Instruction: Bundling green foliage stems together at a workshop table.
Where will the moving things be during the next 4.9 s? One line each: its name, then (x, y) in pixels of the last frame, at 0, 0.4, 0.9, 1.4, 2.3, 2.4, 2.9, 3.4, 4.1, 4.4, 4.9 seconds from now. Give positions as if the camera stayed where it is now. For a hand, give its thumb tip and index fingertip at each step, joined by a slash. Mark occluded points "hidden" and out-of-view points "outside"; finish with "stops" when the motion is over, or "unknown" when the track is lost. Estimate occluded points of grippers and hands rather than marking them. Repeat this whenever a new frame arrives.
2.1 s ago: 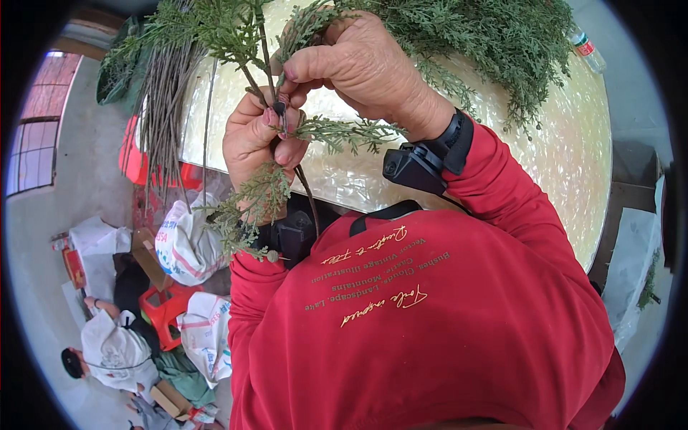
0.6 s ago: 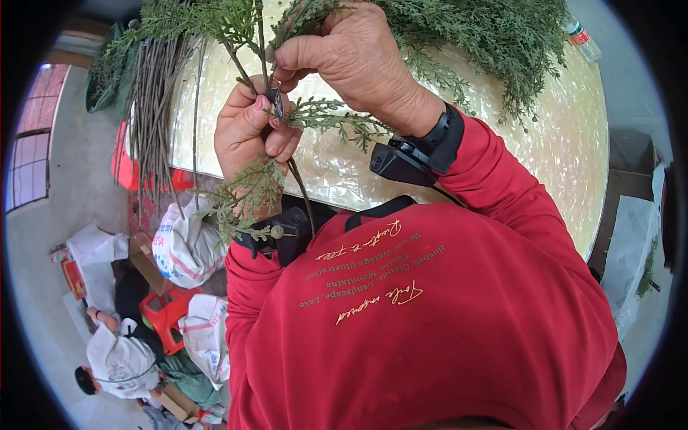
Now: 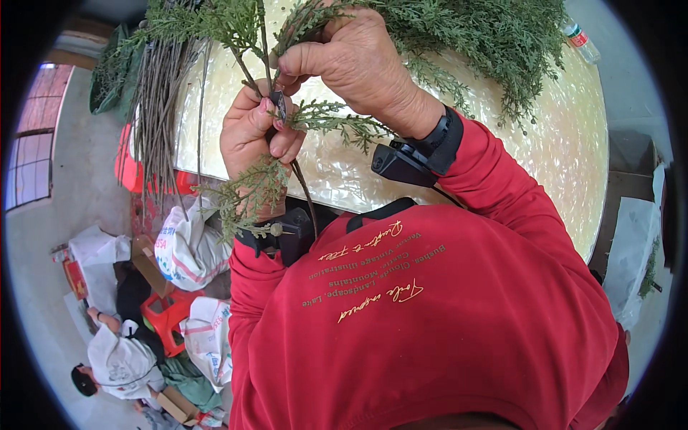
branched foliage stem with black tag: (269, 86) (271, 85) (272, 85) (269, 85) (267, 83) (268, 83) (267, 84) (265, 86) (256, 85) (261, 80) (252, 80)
right hand: (290, 63)/(287, 66) (290, 65)/(288, 67) (291, 69)/(296, 71) (286, 70)/(288, 67) (282, 78)/(283, 66) (282, 78)/(283, 66) (284, 76)/(278, 69) (284, 78)/(277, 70) (275, 79)/(271, 69) (280, 73)/(282, 64) (287, 69)/(291, 60)

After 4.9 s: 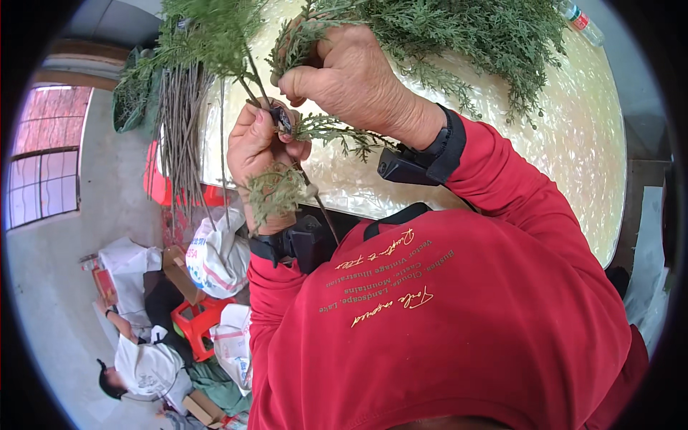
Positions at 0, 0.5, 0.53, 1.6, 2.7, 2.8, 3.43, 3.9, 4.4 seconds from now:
branched foliage stem with black tag: (263, 99) (257, 102) (257, 102) (248, 120) stops
gray-green cypress sprig: (297, 41) (295, 42) (295, 41) (278, 57) stops
left hand: (260, 111)/(274, 106) (252, 108)/(258, 105) (252, 108)/(256, 106) (244, 132)/(269, 127) (254, 133)/(266, 113) (256, 130)/(266, 108) (256, 129)/(267, 111) stops
right hand: (294, 86)/(297, 77) (286, 96)/(288, 81) (286, 97)/(287, 81) (270, 105)/(270, 103) stops

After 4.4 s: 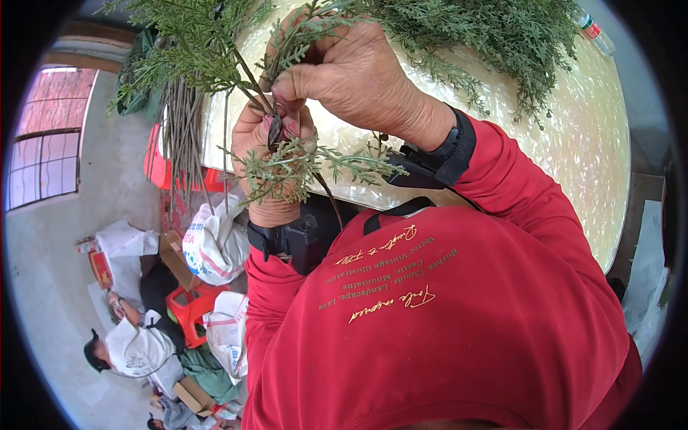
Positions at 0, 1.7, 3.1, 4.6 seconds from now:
left hand: (261, 116)/(279, 100) (284, 112)/(286, 101) (278, 105)/(281, 97) (272, 111)/(270, 87)
right hand: (280, 90)/(282, 82) (297, 77)/(302, 74) (295, 73)/(299, 68) (279, 86)/(278, 73)

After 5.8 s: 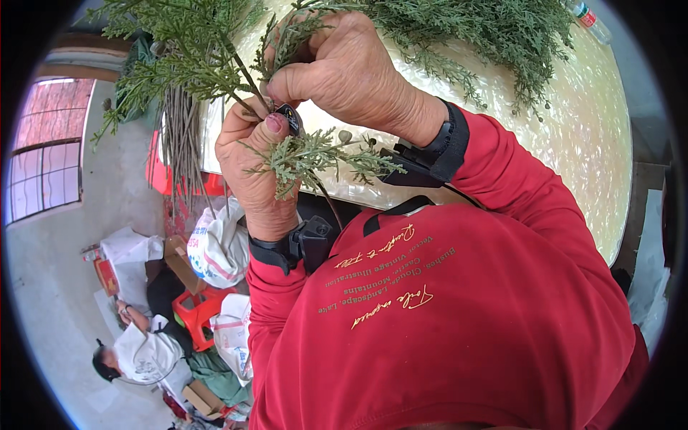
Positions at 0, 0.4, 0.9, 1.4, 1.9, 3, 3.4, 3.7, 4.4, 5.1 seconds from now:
gray-green cypress sprig: (287, 38) (290, 40) (292, 40) (290, 40) (293, 40) (292, 41) (299, 41) (304, 41) (313, 46) (297, 49)
right hand: (282, 87)/(299, 75) (279, 89)/(284, 71) (288, 92)/(284, 79) (285, 85)/(287, 70) (286, 92)/(300, 74) (283, 94)/(283, 77) (285, 98)/(283, 80) (288, 100)/(286, 90) (291, 112)/(291, 93) (282, 94)/(281, 77)

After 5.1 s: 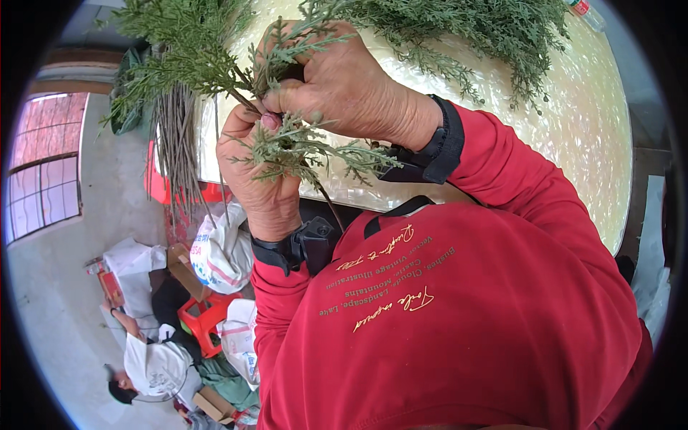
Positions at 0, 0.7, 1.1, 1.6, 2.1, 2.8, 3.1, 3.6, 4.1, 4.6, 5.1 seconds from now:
branched foliage stem with black tag: (256, 105) (255, 112) (252, 114) (230, 137) (230, 118) (231, 122) (215, 141) (186, 169) (118, 188) (187, 169) (191, 185)
gray-green cypress sprig: hidden hidden hidden hidden hidden hidden hidden hidden (473, 12) (278, 39) (171, 162)
left hand: (262, 111)/(263, 104) (261, 130)/(270, 117) (257, 133)/(267, 124) (244, 151)/(252, 139) (263, 155)/(254, 144) (263, 131)/(255, 131) (261, 156)/(253, 162) (215, 171)/(211, 181) (159, 176)/(162, 190) (214, 170)/(209, 178) (205, 184)/(207, 188)
right hand: (273, 98)/(270, 81) (274, 104)/(276, 87) (280, 104)/(270, 89) (300, 97)/(290, 83) outside outside outside unknown

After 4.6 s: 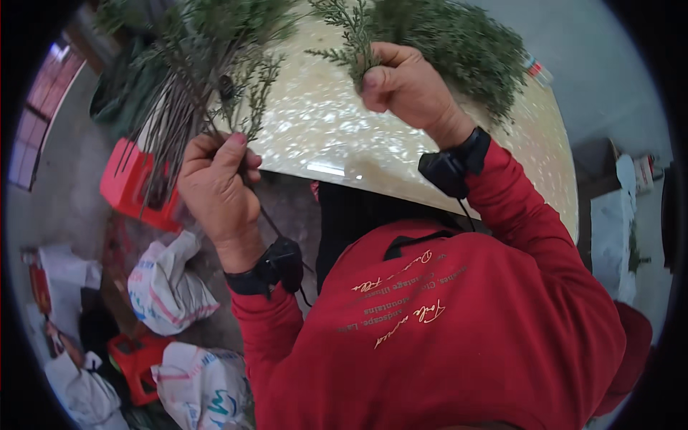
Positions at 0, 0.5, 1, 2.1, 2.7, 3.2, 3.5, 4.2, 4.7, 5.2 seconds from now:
branched foliage stem with black tag: (212, 124) (199, 149) (198, 130) (254, 90) (256, 95) (264, 88) (271, 87) (279, 83) (285, 80) (286, 77)
gray-green cypress sprig: (353, 41) (214, 99) (233, 81) (300, 52) (300, 61) (311, 57) (311, 60) (314, 62) (320, 59) (323, 56)
left hand: (238, 135)/(228, 141) (217, 151)/(214, 159) (205, 138)/(220, 143) (259, 98)/(268, 97) (262, 102)/(269, 100) (272, 99)/(266, 95) (277, 97)/(274, 92) unknown
right hand: (369, 82)/(359, 80) (221, 129)/(214, 128) (232, 115)/(222, 109) (285, 74)/(276, 72) (286, 83)/(278, 80) (295, 77)/(289, 75) (292, 83)/(287, 77) (296, 81)/(289, 75) (301, 78)/(296, 70) (304, 74)/(298, 67)

